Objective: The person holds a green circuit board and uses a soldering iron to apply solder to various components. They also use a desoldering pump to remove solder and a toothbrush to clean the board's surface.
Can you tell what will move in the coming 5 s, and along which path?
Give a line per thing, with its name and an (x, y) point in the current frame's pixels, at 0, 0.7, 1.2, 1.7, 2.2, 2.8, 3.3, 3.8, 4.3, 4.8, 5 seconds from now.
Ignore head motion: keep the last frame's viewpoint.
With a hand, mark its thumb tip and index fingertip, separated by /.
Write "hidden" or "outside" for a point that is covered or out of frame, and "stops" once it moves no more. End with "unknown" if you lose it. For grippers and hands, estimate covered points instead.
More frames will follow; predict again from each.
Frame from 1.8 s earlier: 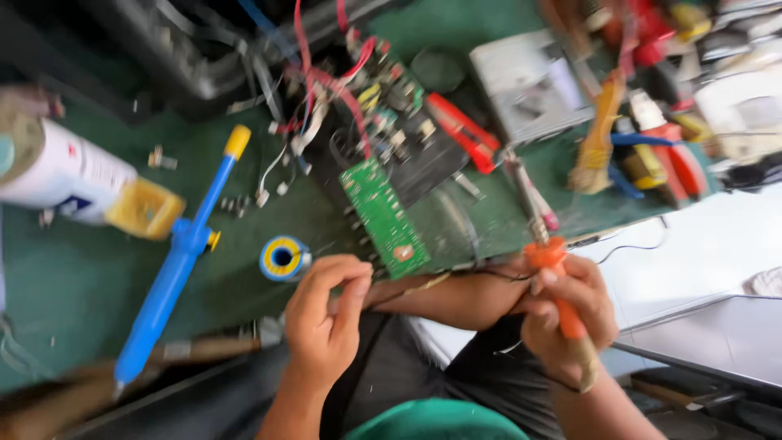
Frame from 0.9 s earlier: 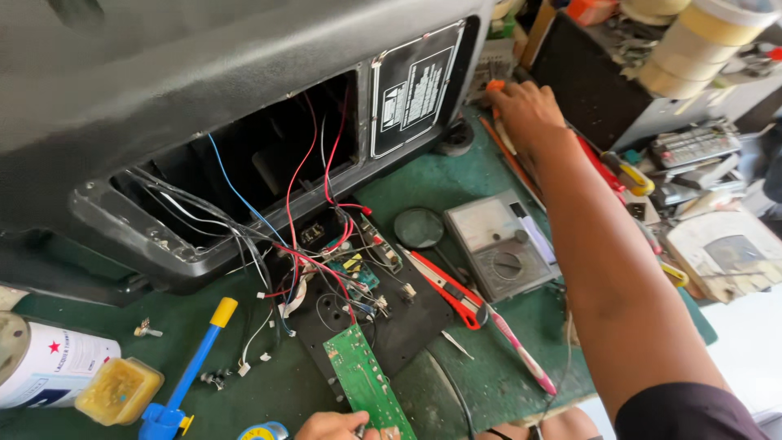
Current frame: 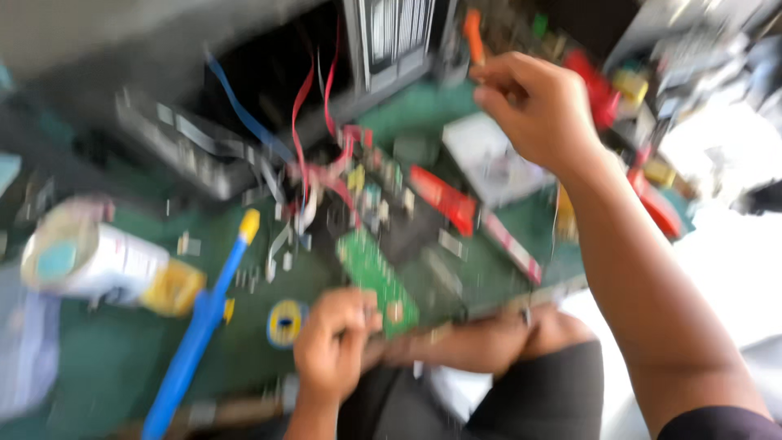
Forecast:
green circuit board with knobs: (376, 281) (375, 273) (355, 240) (360, 249) stops
small black electronic component: hidden hidden (412, 247) (383, 286) (391, 287) hidden hidden hidden hidden hidden (404, 277)
left hand: (366, 315)/(359, 321) (425, 308)/(357, 267) (348, 296)/(336, 239) (345, 291)/(344, 232) (349, 295)/(346, 230) (354, 291)/(347, 232) (358, 296)/(346, 236) (359, 294)/(351, 233) stops
right hand: (484, 94)/(481, 83) (449, 270)/(447, 263) (420, 249)/(418, 238) (389, 285)/(390, 281) (396, 287)/(396, 287) (394, 290)/(388, 288) (393, 285)/(384, 281) (400, 282)/(396, 274) (405, 281)/(396, 273) (401, 284)/(396, 276) (411, 275)/(407, 275)

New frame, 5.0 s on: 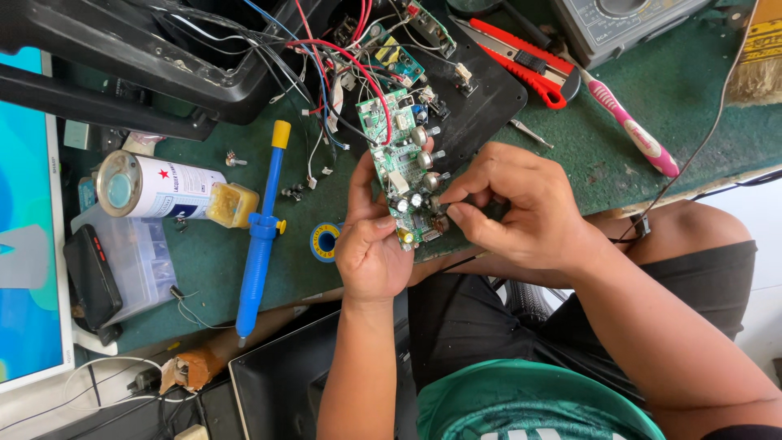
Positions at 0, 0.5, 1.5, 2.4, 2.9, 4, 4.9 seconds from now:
orange-handled soldering iron: outside outside outside (700, 57) (781, 380) (540, 290) (541, 288)
green circuit board with knobs: (400, 169) (411, 171) (442, 181) (443, 157) (429, 172) stops
small black electronic component: (440, 205) (502, 179) (520, 161) stops
left hand: (389, 224)/(379, 147) (394, 225)/(386, 149) (426, 214)/(413, 173) (428, 199)/(401, 148) (423, 216)/(377, 148) (423, 214)/(399, 153) (422, 215)/(399, 154)
right hand: (451, 201)/(446, 201) (517, 168)/(511, 167) outside unknown

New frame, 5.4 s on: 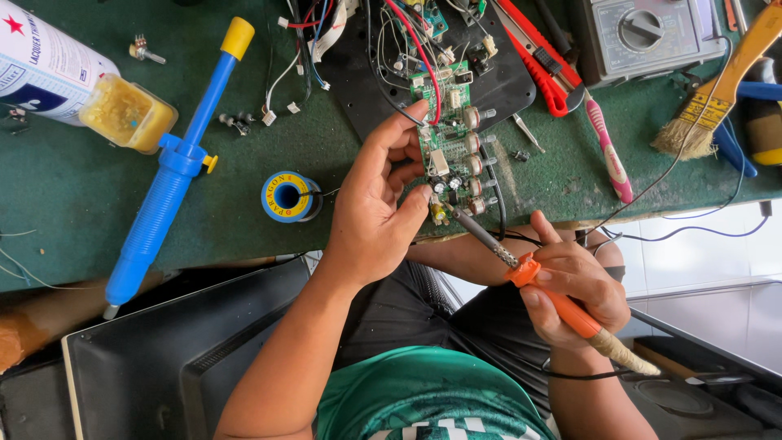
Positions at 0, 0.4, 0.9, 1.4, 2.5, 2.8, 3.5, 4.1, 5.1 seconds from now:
orange-handled soldering iron: (541, 282) (541, 282) (542, 285) (549, 288) (561, 256) (579, 269) (618, 283) (621, 283) outside
blue and yellow desoldering pump: (178, 165) (178, 165) (178, 165) (178, 165) (128, 176) (134, 273) (473, 178) (478, 167) (339, 236)
left hand: (421, 188)/(421, 108) (421, 188)/(421, 108) (420, 187)/(421, 109) (415, 184)/(408, 110) (163, 197)/(100, 153) outside/(177, 184) (538, 264)/(492, 123) (546, 254)/(500, 114) (419, 342)/(389, 225)
right hand: (532, 290)/(545, 279) (533, 289)/(545, 277) (532, 289)/(542, 277) (530, 281)/(542, 274) (541, 273)/(554, 264) (539, 271)/(557, 268) (548, 276)/(558, 266) (547, 276)/(560, 269) outside/(753, 315)

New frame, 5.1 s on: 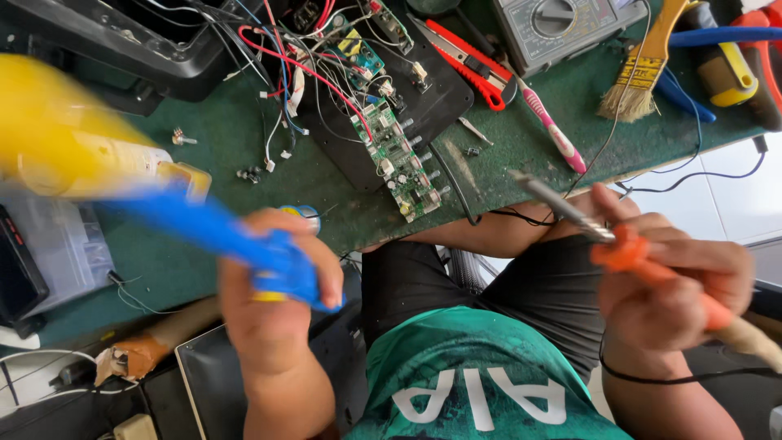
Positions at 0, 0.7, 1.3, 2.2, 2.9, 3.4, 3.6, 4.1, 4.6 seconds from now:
orange-handled soldering iron: (648, 269) (641, 260) (488, 258) (485, 258) (482, 254) stops
blue and yellow desoldering pump: (269, 254) (442, 302) (356, 202) (357, 203) (358, 201) (357, 201) (357, 201) (357, 200) (231, 219)
left hand: (309, 312)/(311, 239) (465, 358)/(436, 283) (376, 206)/(357, 188) (378, 208)/(360, 191) (379, 208)/(361, 189) (378, 207)/(360, 190) (379, 208)/(360, 189) (380, 208)/(359, 188) (240, 233)/(268, 179)
right hand: (684, 283)/(661, 257) (658, 283)/(660, 259) (486, 262)/(496, 253) (480, 264)/(491, 254) (480, 261)/(487, 252) (479, 261)/(486, 251) (479, 260)/(487, 251) (479, 259)/(487, 252) (472, 251)/(478, 243)

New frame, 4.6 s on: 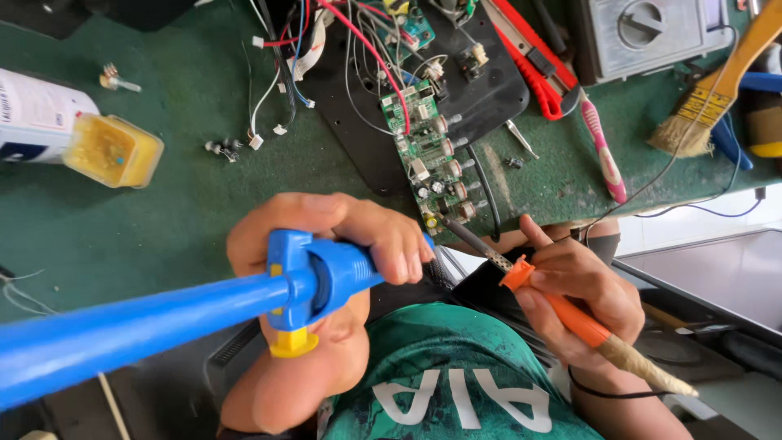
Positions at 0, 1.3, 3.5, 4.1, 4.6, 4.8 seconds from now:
orange-handled soldering iron: (544, 295) (569, 312) outside hidden hidden hidden
green circuit board with knobs: (426, 155) (426, 155) (426, 155) (426, 155) (440, 157) (456, 164)
blue and yellow desoldering pump: (293, 284) (451, 271) (170, 187) (156, 193) stops
left hand: (302, 302)/(338, 211) (503, 346)/(479, 212) (180, 216)/(165, 215) (357, 286)/(352, 259) (405, 212)/(380, 152) (411, 221)/(400, 157)
right hand: (526, 292)/(536, 284) (546, 307)/(560, 300) outside (556, 206)/(564, 194) (459, 219)/(480, 188) (447, 247)/(466, 224)

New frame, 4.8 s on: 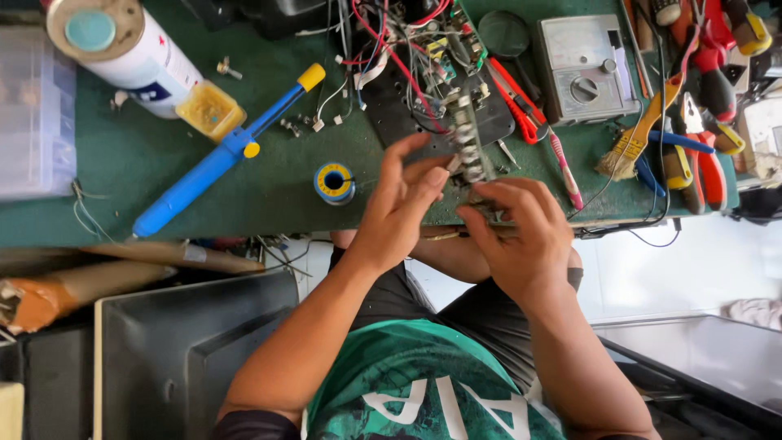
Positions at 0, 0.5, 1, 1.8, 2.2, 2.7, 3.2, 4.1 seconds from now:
green circuit board with knobs: (468, 149) (450, 148) (452, 151) (460, 140) (455, 140) (455, 141) (457, 135) (453, 135)
pink and white toothbrush: (565, 167) (565, 167) (565, 167) (589, 165) (511, 251) (487, 215) (518, 228) (508, 231)
left hand: (439, 170)/(430, 138) (418, 166)/(420, 141) (454, 169)/(447, 139) (454, 166)/(439, 147) (446, 168)/(434, 142) (447, 170)/(431, 145) (449, 164)/(436, 147) (445, 164)/(427, 150)
right hand: (458, 204)/(475, 182) (463, 203)/(479, 183) (499, 193)/(508, 169) (626, 204)/(614, 192) (532, 265)/(524, 255) (507, 233)/(495, 217) (537, 247)/(518, 229) (537, 249)/(521, 227)

